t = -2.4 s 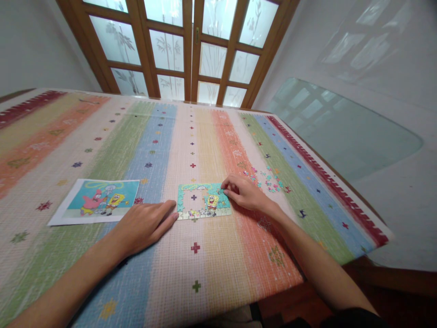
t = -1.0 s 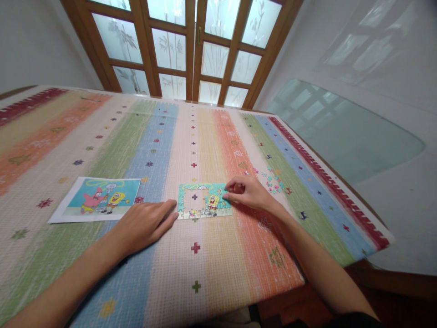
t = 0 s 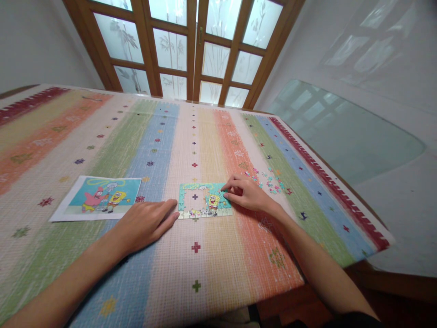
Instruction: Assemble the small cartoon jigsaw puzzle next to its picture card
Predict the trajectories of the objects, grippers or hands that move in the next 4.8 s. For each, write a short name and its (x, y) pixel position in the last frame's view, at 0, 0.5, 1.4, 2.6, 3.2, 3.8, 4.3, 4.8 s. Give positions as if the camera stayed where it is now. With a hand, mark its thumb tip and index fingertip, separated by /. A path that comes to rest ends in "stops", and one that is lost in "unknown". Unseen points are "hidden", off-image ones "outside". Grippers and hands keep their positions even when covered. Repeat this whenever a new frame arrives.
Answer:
right hand: (225, 195)/(222, 195) (224, 193)/(224, 193) (222, 192)/(223, 195) (228, 198)/(227, 203) (226, 200)/(219, 199) (225, 198)/(218, 195) (223, 202)/(220, 203) (220, 211)/(215, 196)

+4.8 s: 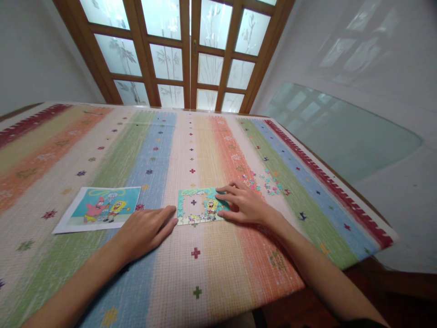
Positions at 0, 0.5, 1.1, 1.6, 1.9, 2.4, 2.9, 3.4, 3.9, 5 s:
left hand: (175, 221)/(173, 217) (175, 221)/(173, 216) (176, 221)/(174, 217) (176, 221)/(174, 218) (177, 224)/(174, 218) (177, 220)/(179, 207) (178, 223)/(184, 206) stops
right hand: (219, 215)/(214, 201) (221, 212)/(214, 200) (219, 211)/(215, 200) (216, 221)/(207, 203) (216, 222)/(207, 203) (216, 222)/(207, 201) (217, 223)/(209, 201) (218, 224)/(209, 202) (232, 188)/(225, 183) (263, 178)/(260, 177)

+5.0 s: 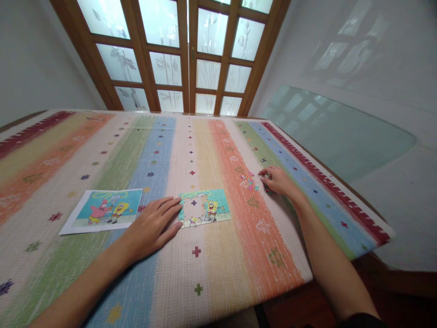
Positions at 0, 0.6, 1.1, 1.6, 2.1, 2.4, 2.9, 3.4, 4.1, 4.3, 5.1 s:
pale blue jigsaw piece: (261, 177) (230, 185) (204, 198) (201, 199) stops
right hand: (261, 179)/(258, 178) (231, 186)/(230, 185) (204, 202)/(206, 202) (203, 199)/(203, 201) (203, 199)/(201, 201) (204, 200)/(202, 201) (203, 201)/(203, 202) (204, 200)/(205, 200) (201, 201)/(202, 202) (201, 201)/(199, 202) (208, 204)/(199, 202)

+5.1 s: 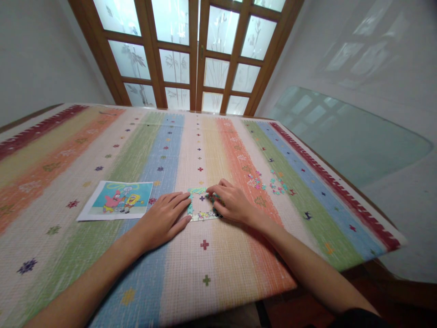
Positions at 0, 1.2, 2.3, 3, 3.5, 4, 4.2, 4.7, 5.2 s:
light teal and white jigsaw piece: hidden hidden (266, 186) (252, 183) (211, 192) stops
right hand: (216, 200)/(207, 198) (289, 183)/(285, 182) (266, 187)/(266, 185) (254, 186)/(258, 185) (214, 194)/(212, 196) stops

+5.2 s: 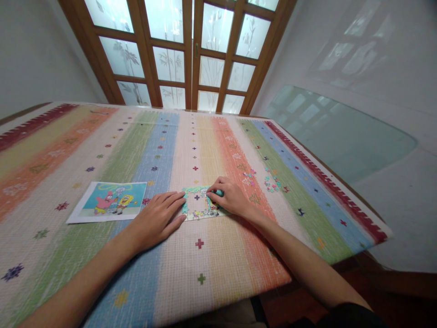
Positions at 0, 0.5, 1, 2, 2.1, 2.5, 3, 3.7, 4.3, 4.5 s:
small pastel jigsaw piece: hidden hidden (272, 174) (265, 163) (255, 166) (207, 195) (204, 200) stops
right hand: (208, 194)/(208, 197) (214, 190)/(209, 192) (275, 175)/(271, 174) (263, 167)/(263, 164) (255, 168)/(255, 166) (208, 198)/(207, 197) (205, 202)/(204, 202) (204, 202)/(205, 202) (207, 199)/(204, 201) (206, 199)/(205, 202)

